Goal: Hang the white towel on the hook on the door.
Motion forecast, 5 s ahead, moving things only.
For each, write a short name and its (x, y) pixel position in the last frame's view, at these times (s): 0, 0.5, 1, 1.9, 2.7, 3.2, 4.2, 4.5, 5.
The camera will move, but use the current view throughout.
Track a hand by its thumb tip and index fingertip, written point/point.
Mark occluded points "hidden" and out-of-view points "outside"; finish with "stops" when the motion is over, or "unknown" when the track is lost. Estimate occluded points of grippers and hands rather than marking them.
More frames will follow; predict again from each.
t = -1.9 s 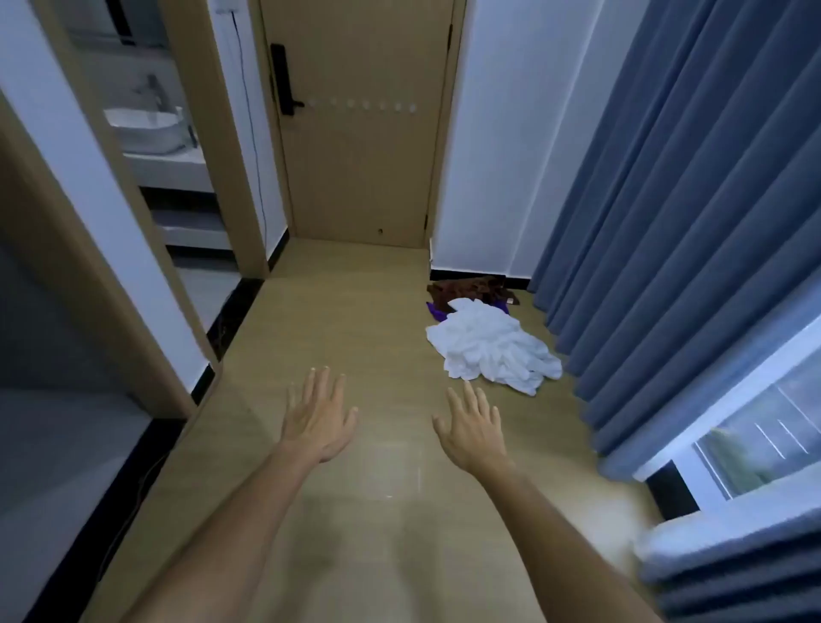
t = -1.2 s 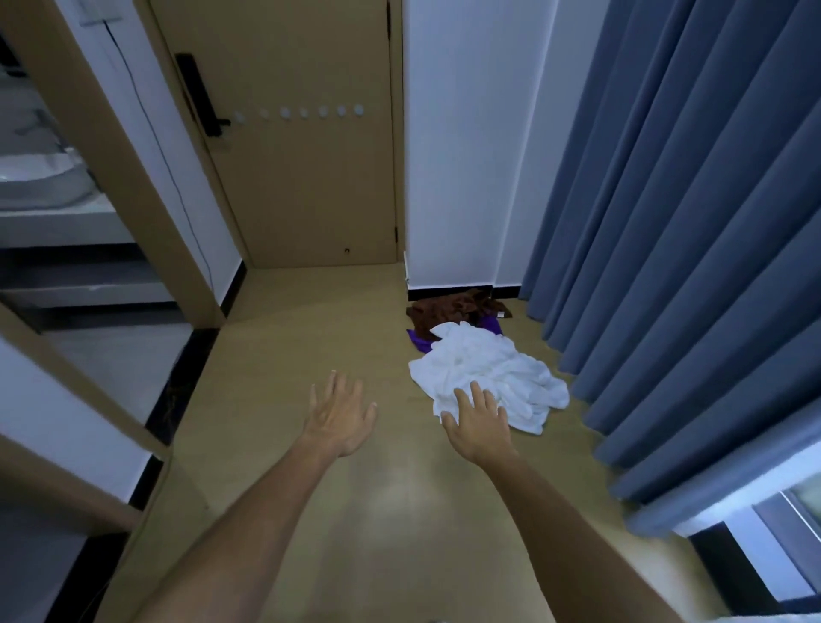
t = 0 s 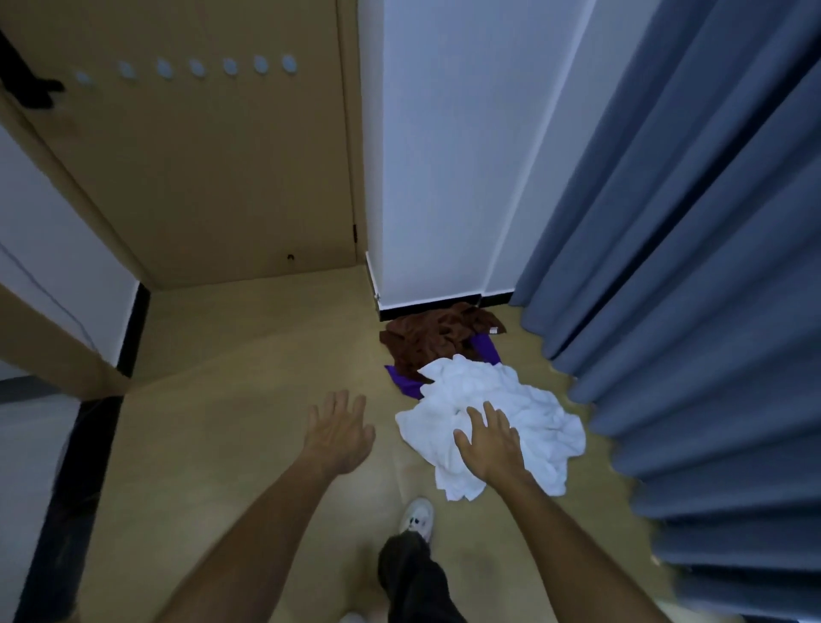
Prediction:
white towel: hidden hidden hidden (503, 384) (498, 386) (503, 293) (441, 142) (365, 122) (260, 73)
left hand: (373, 421)/(361, 396) (441, 320)/(427, 306) (446, 322)/(448, 311) (462, 369)/(464, 364) (459, 370)/(462, 365) (501, 291)/(515, 284) (442, 29)/(452, 30) (362, 25)/(374, 23) outside
right hand: (458, 427)/(470, 406) (486, 360)/(498, 354) (483, 360)/(497, 364) (507, 390)/(510, 389) (497, 398)/(498, 401) (514, 281)/(515, 289) (468, 24)/(469, 14) outside outside

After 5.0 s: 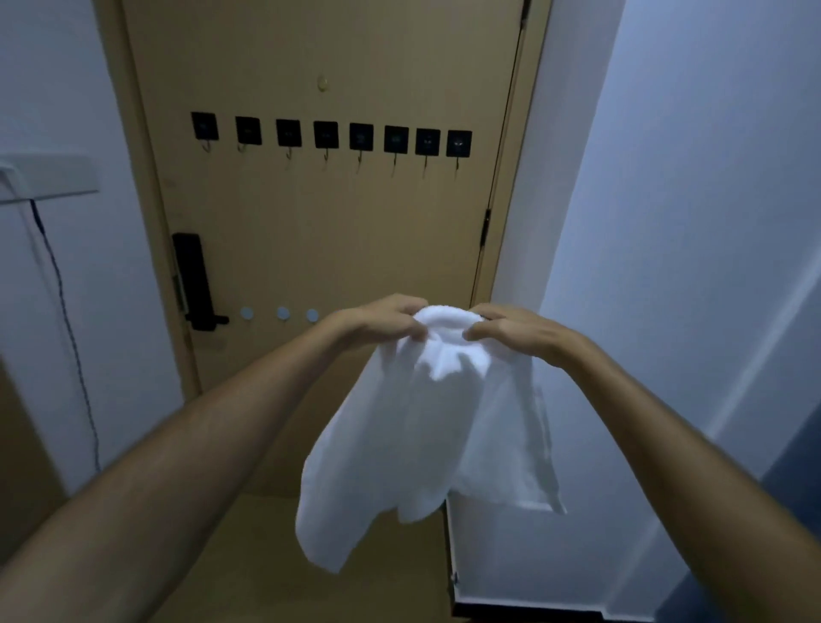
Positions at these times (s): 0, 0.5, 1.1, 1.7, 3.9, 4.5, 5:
white towel: (421, 424) (376, 436) (331, 447) (275, 461) (238, 353) (246, 347) (235, 352)
left hand: (422, 337)/(425, 332) (372, 333)/(373, 339) (338, 333)/(344, 335) (275, 344)/(274, 350) unknown
right hand: (464, 334)/(456, 332) (395, 308)/(404, 317) (362, 327)/(361, 334) (296, 346)/(294, 352) (249, 327)/(251, 327) (254, 319)/(248, 325) (247, 332)/(247, 334)

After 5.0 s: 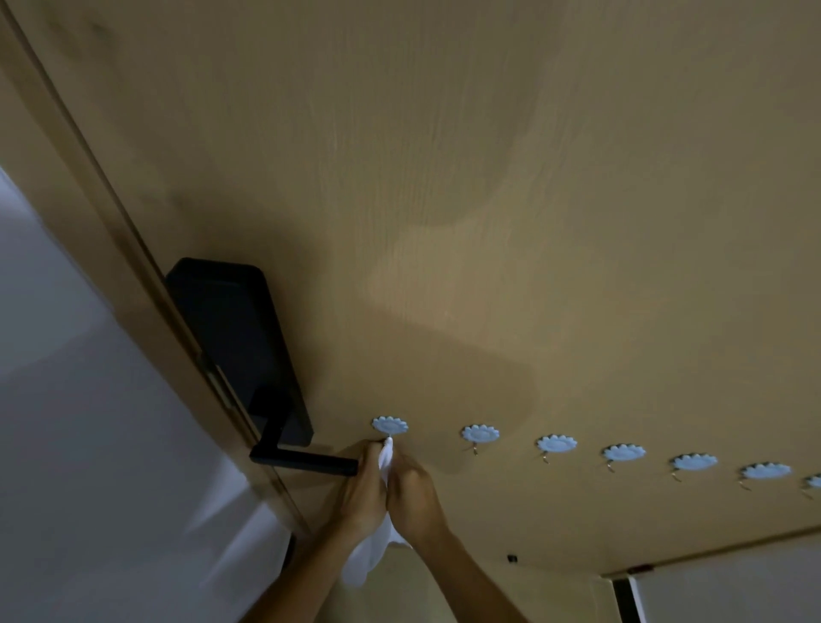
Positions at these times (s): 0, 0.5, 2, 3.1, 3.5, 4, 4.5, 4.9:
white towel: (376, 533) (381, 524) hidden hidden hidden hidden hidden (367, 490)
left hand: (386, 469)/(394, 438) (381, 485)/(372, 455) unknown

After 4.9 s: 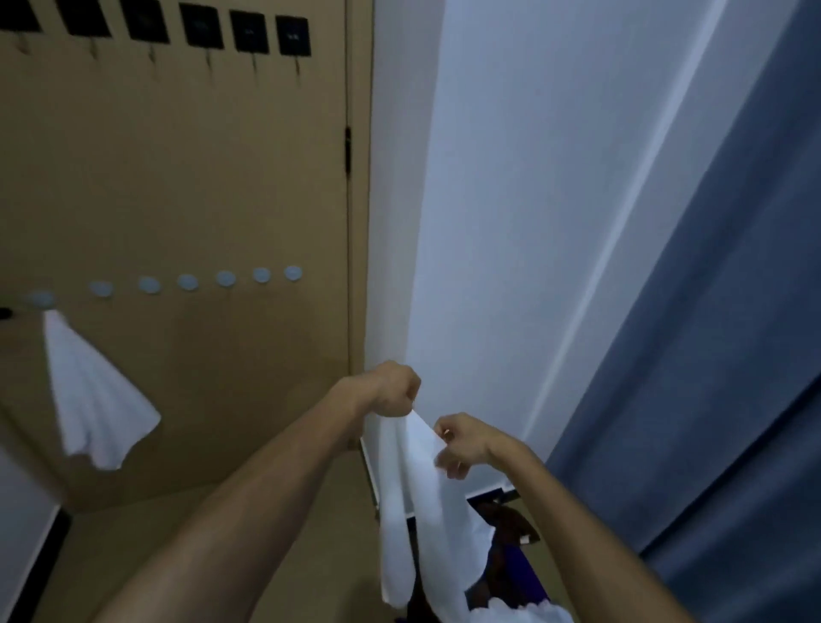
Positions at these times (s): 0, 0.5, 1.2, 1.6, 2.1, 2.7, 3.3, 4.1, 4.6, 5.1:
white towel: (430, 514) (198, 495) (143, 423) (133, 385) (127, 369) (133, 381) (136, 389) (144, 387) stops
left hand: (396, 396)/(405, 403) (196, 399)/(208, 395) (125, 348)/(111, 352) (104, 323)/(97, 322) (72, 304)/(75, 295) (104, 302)/(111, 303) (110, 305)/(117, 309) (144, 324)/(153, 323) (272, 417)/(291, 403) (382, 592)/(403, 579)
right hand: (441, 461)/(439, 450) (208, 391)/(205, 397) (142, 338)/(137, 338) (127, 313)/(126, 312) (124, 299)/(111, 296) (110, 308)/(113, 320) (112, 308)/(113, 320) (154, 325)/(168, 321) (295, 428)/(316, 429) outside

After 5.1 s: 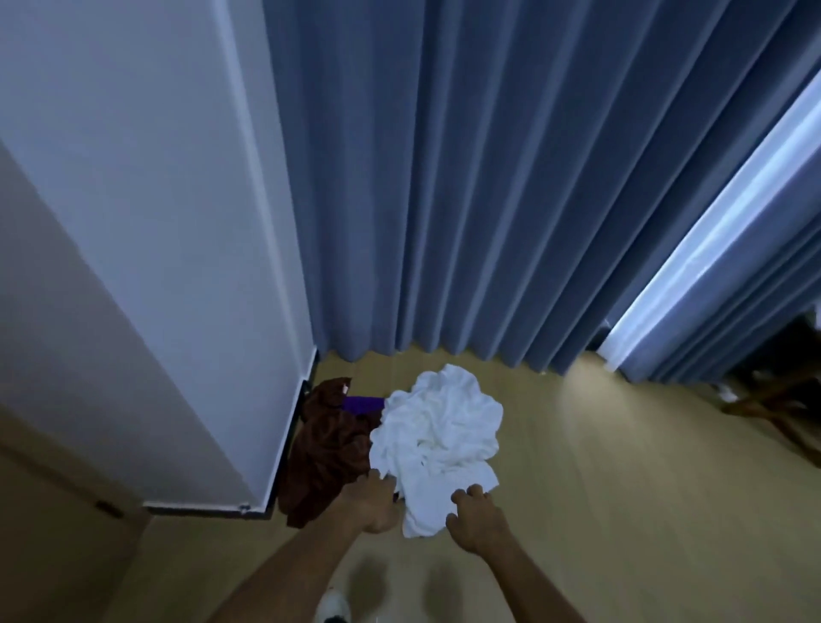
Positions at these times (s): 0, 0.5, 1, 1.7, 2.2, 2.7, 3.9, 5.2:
white towel: (436, 501) (436, 501) (436, 501) (436, 501) (436, 501) (425, 483) (317, 398) outside
left hand: (398, 499)/(389, 478) (421, 427)/(415, 419) (411, 405)/(399, 401) (432, 444)/(421, 446) (409, 484)/(407, 486) (409, 446)/(402, 445) (277, 351)/(283, 343) outside
right hand: (451, 512)/(457, 497) (497, 455)/(497, 460) (456, 403)/(450, 398) (441, 432)/(435, 432) (401, 452)/(397, 452) (424, 432)/(420, 435) (310, 306)/(329, 304) outside

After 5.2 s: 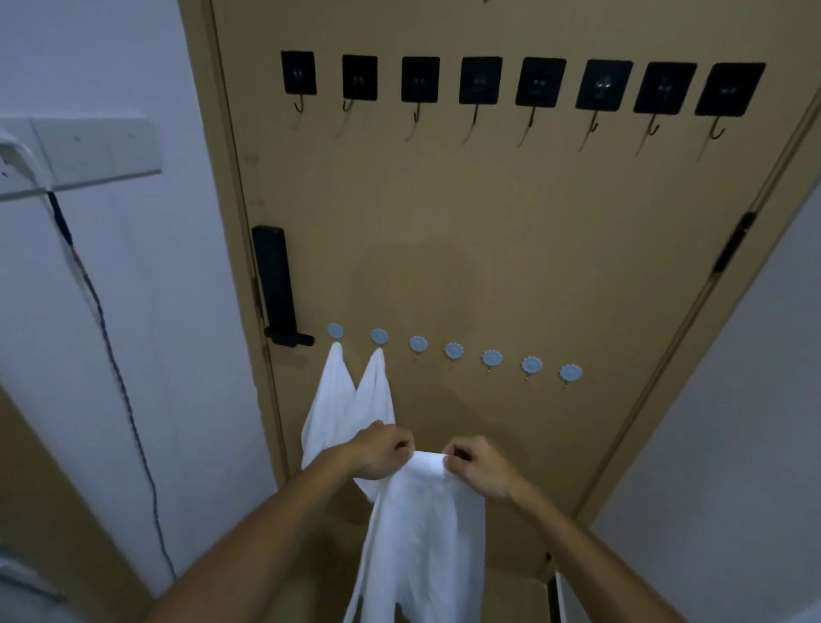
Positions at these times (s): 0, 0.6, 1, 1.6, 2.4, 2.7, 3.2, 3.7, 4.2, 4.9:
white towel: (426, 533) (442, 458) (417, 438) (409, 455) (411, 460) (409, 443) (409, 443) hidden hidden hidden
left hand: (408, 443)/(406, 460) (431, 383)/(430, 389) (402, 353)/(412, 354) (408, 359)/(414, 360) (402, 385)/(402, 382) (427, 397)/(429, 391) (572, 612)/(586, 594) outside outside outside
right hand: (447, 456)/(442, 466) (464, 393)/(462, 400) (442, 358)/(436, 357) (417, 361)/(413, 372) (415, 380)/(426, 376) (441, 409)/(456, 399) outside outside unknown

